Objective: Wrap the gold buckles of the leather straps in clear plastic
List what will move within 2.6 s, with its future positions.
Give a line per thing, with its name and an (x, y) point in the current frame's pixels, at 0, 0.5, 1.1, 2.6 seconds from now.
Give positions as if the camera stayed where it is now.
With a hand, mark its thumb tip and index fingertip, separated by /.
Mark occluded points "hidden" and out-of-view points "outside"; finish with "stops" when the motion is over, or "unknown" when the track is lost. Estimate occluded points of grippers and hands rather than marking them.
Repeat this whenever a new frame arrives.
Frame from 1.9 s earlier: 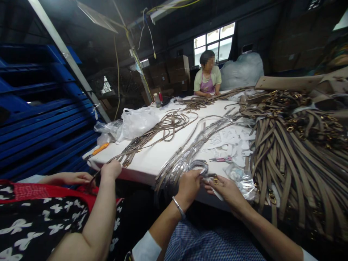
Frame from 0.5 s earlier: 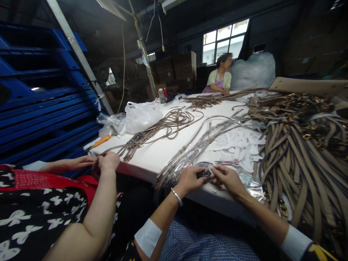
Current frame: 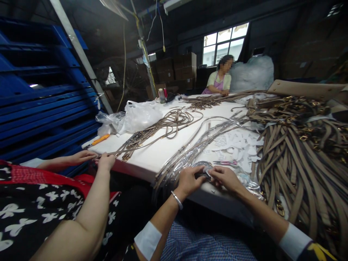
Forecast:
left hand: (207, 177)/(208, 168) (205, 177)/(208, 168) (207, 176)/(208, 169) (204, 177)/(205, 176)
right hand: (208, 170)/(211, 177) (207, 171)/(210, 169) (208, 169)/(209, 164) (205, 164)/(203, 166)

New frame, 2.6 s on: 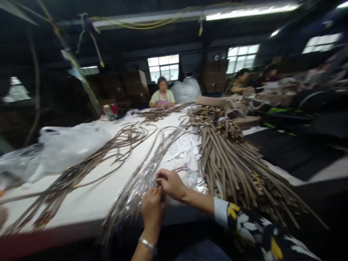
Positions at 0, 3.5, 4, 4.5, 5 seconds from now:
taupe leather strap in clear plastic sleeve: hidden (135, 177) (136, 172) (159, 188) (135, 258)
left hand: (163, 192)/(165, 191) (130, 191)/(131, 188) (132, 184)/(133, 185) (155, 135)/(156, 134) (129, 245)/(144, 252)

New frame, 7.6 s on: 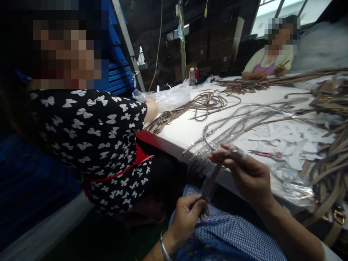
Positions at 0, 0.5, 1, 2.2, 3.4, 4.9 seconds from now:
taupe leather strap in clear plastic sleeve: (216, 171) (194, 190) (200, 194) (205, 190) (213, 189) (230, 162)
left hand: (205, 199)/(211, 205) (186, 190)/(191, 200) (197, 201)/(199, 185) (187, 183)/(189, 174) (205, 193)/(206, 181) (223, 198)/(226, 202)
right hand: (226, 161)/(223, 148) (203, 204)/(200, 202) (205, 194)/(205, 202) (210, 195)/(209, 205) (224, 178)/(215, 198) (230, 171)/(218, 161)

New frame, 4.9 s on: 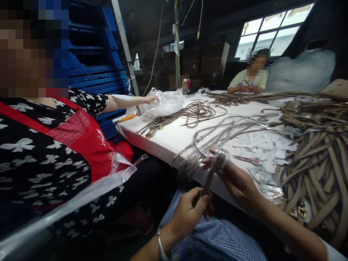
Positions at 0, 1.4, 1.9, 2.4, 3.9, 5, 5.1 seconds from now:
taupe leather strap in clear plastic sleeve: (216, 164) (220, 181) (222, 167) (208, 210) (227, 184) (237, 167) (236, 167)
left hand: (210, 197)/(213, 202) (203, 188)/(209, 193) (209, 193)/(213, 207) (177, 159)/(181, 157) (226, 202)/(236, 212) (235, 174)/(231, 167) (234, 173)/(230, 167)
right hand: (217, 172)/(206, 163) (233, 190)/(216, 178) (236, 169)/(226, 159) (219, 234)/(204, 236) (225, 191)/(215, 179) (234, 174)/(223, 158) (233, 174)/(225, 161)

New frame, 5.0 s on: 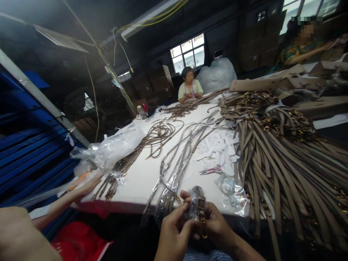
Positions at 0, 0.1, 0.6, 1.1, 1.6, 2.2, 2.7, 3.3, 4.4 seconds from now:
taupe leather strap in clear plastic sleeve: (197, 204) (196, 204) (188, 212) (176, 204) (181, 201) (186, 191) (196, 194) (199, 189) (199, 192)
small white wrapping strip: hidden hidden hidden hidden (224, 162) (211, 179) (207, 186) (201, 194) (215, 206)
left hand: (198, 217)/(195, 203) (196, 216)/(194, 204) (190, 224)/(185, 213) (178, 218)/(174, 208) (182, 215)/(178, 204) (186, 199)/(190, 198) (196, 201)/(195, 191) (199, 201)/(202, 193) (201, 201)/(204, 195)
right hand: (194, 224)/(183, 199) (193, 223)/(185, 203) (185, 229)/(178, 210) (198, 213)/(191, 209) (228, 166)/(223, 168) (209, 186)/(213, 187) (197, 209)/(191, 196) (203, 198)/(196, 194) (213, 211)/(216, 205)

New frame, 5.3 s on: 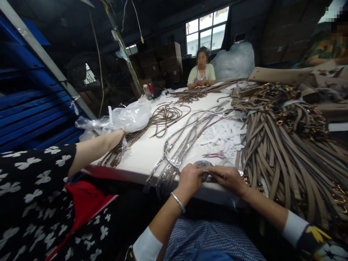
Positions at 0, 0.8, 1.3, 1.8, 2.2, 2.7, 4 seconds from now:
small white wrapping strip: (207, 170) (206, 178) (207, 174) (206, 173) (207, 174) (206, 174) (202, 164)
left hand: (204, 177)/(206, 174) (205, 177)/(205, 170) (205, 177)/(206, 170) (204, 178)/(204, 166) (203, 178)/(205, 168) (202, 178)/(205, 169) (202, 178)/(205, 177)
right hand: (210, 173)/(205, 172) (213, 179)/(206, 175) (209, 175)/(211, 178) (209, 173)/(210, 176) (209, 173)/(211, 177) (206, 172)/(208, 175) (197, 158)/(196, 159)

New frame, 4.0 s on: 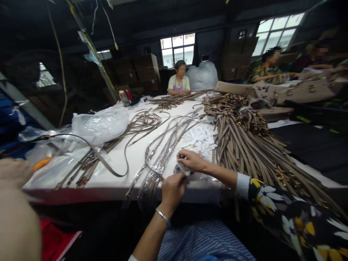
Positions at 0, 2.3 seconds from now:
left hand: (185, 180)/(187, 179) (157, 168)/(156, 169)
right hand: (179, 162)/(178, 162) (203, 144)/(201, 146)

